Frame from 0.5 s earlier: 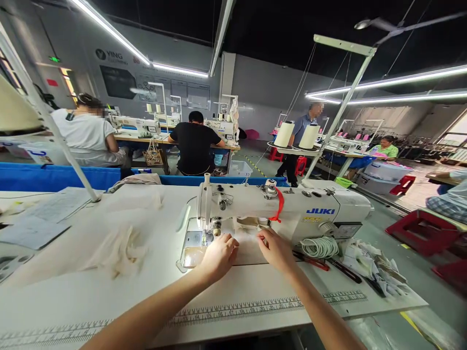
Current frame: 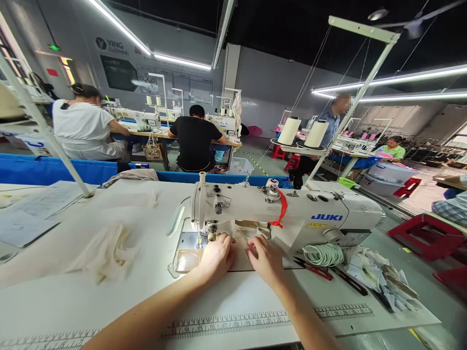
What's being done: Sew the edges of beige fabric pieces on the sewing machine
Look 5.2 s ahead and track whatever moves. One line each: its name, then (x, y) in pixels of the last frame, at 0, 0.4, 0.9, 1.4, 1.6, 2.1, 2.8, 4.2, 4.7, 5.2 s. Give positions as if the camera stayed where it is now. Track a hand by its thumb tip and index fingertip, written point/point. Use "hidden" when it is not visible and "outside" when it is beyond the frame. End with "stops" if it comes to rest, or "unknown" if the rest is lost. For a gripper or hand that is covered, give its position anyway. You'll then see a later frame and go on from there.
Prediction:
narrow beige fabric strip: (242, 243) (240, 242) (240, 250) (220, 252) (214, 253) (198, 252) hidden hidden hidden hidden
sheer beige fabric panel: hidden hidden hidden hidden hidden hidden (102, 245) (105, 240) (93, 237) (80, 270)
left hand: (230, 251)/(232, 244) (230, 250)/(233, 245) (232, 247)/(230, 253) (177, 248)/(171, 255) (171, 245)/(169, 249) (166, 250)/(171, 239) (103, 235)/(116, 222) (86, 235)/(91, 236) (83, 236)/(91, 236) (96, 242)/(96, 246)
right hand: (249, 249)/(249, 247) (250, 246)/(249, 246) (246, 250)/(246, 252) (249, 248)/(246, 249) (241, 253)/(236, 251) (194, 263)/(192, 258) (187, 267)/(185, 260) unknown

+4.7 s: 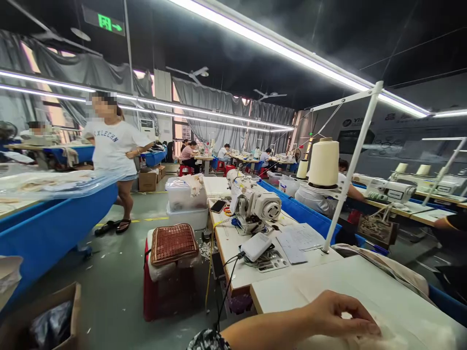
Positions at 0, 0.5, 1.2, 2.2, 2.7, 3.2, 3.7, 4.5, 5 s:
sheer beige fabric panel: (361, 329) outside outside outside outside outside hidden hidden hidden
left hand: (381, 339)/(370, 333) outside unknown

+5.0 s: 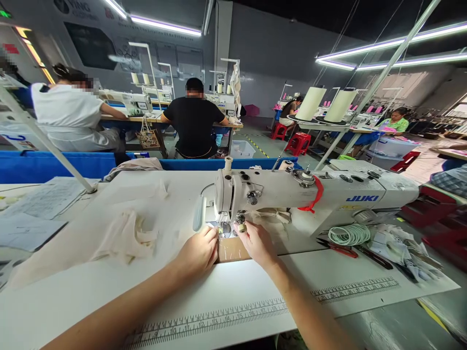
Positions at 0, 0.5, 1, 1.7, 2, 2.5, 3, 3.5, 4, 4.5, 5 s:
narrow beige fabric strip: hidden hidden (207, 243) (195, 262) (199, 263) (209, 255) (207, 257) (207, 257) (205, 256) (207, 256) (213, 253)
sheer beige fabric panel: hidden (202, 254) (187, 278) (152, 299) (134, 315) (124, 322) (139, 266) stops
sheer beige fabric panel: hidden hidden hidden hidden hidden hidden (124, 231) (122, 229) (129, 232) (126, 318) (171, 281)
left hand: (218, 245)/(218, 238) (209, 236)/(210, 234) (185, 250)/(184, 252) (159, 253)/(156, 262) (145, 262)/(145, 270) (141, 267)/(145, 259) (139, 226)/(147, 213) (140, 237)/(148, 235) (146, 232)/(152, 233) (151, 262)/(144, 275) (205, 245)/(202, 249)
right hand: (240, 227)/(243, 234) (237, 235)/(235, 235) (219, 250)/(216, 245) (197, 302)/(206, 274) (210, 268)/(213, 276) (229, 244)/(225, 246) (225, 259)/(216, 257) (225, 258)/(216, 254) (225, 258)/(217, 256) (229, 259)/(217, 255) (226, 261)/(217, 254)

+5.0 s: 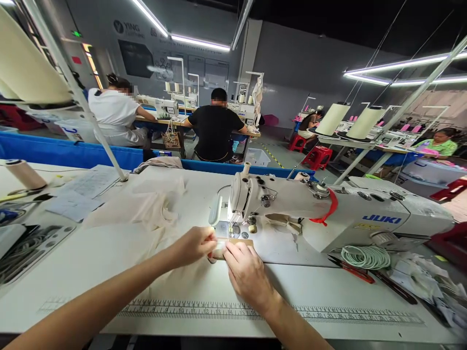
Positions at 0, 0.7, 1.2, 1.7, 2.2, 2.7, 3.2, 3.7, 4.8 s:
narrow beige fabric strip: (220, 253) (227, 243) (226, 242) (229, 243) (235, 235) (236, 235) (237, 235) (237, 234) outside
sheer beige fabric panel: (142, 280) (142, 280) (142, 280) (142, 280) (142, 280) (142, 280) (142, 280) (142, 280) outside
sheer beige fabric panel: (179, 270) (190, 264) (190, 265) (182, 255) (182, 248) (184, 248) (184, 245) (183, 243) outside
left hand: (213, 243)/(210, 246) (221, 242)/(219, 243) (222, 240)/(218, 242) (221, 257)/(228, 250) (223, 250)/(227, 244) (226, 248)/(229, 240) (227, 247)/(229, 239) (226, 243)/(229, 236) (107, 348)/outside
right hand: (231, 263)/(224, 255) (240, 256)/(233, 253) (239, 255)/(230, 245) (236, 256)/(230, 248) (249, 242)/(244, 242) (248, 243)/(244, 245) (249, 228)/(250, 234) (248, 228)/(250, 237) outside

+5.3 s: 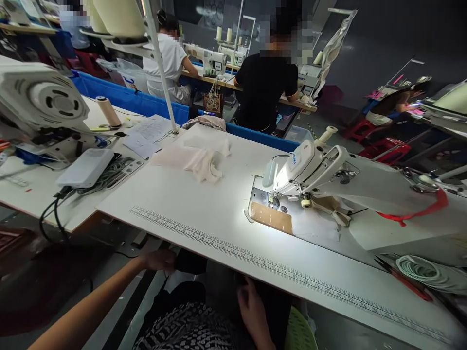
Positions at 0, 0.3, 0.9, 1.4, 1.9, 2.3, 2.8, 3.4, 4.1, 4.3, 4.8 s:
narrow beige fabric strip: hidden hidden (310, 219) (315, 220) (285, 217) (306, 225) (310, 223) (312, 226) (269, 209) stops
sheer beige fabric panel: hidden hidden hidden hidden hidden (201, 162) (203, 168) (213, 168) (244, 208) (244, 208) (249, 207)
right hand: (239, 289)/(241, 280) (275, 298)/(262, 284) (318, 225)/(317, 227) (320, 228)/(318, 230) (323, 219)/(324, 216) (329, 221)/(333, 220) (332, 222)/(333, 217) (324, 226)/(318, 221) (269, 222)/(269, 220) (270, 222)/(269, 220) (275, 220)/(274, 220)

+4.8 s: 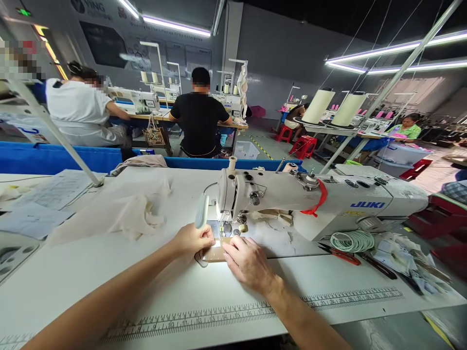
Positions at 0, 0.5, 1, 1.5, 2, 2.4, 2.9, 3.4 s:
narrow beige fabric strip: (221, 241) (222, 242) (223, 237) (227, 234) (228, 235) (228, 234) (228, 232) (208, 240)
right hand: (227, 254)/(227, 253) (223, 255)/(224, 255) (230, 245)/(226, 241) (239, 237)/(239, 238) unknown

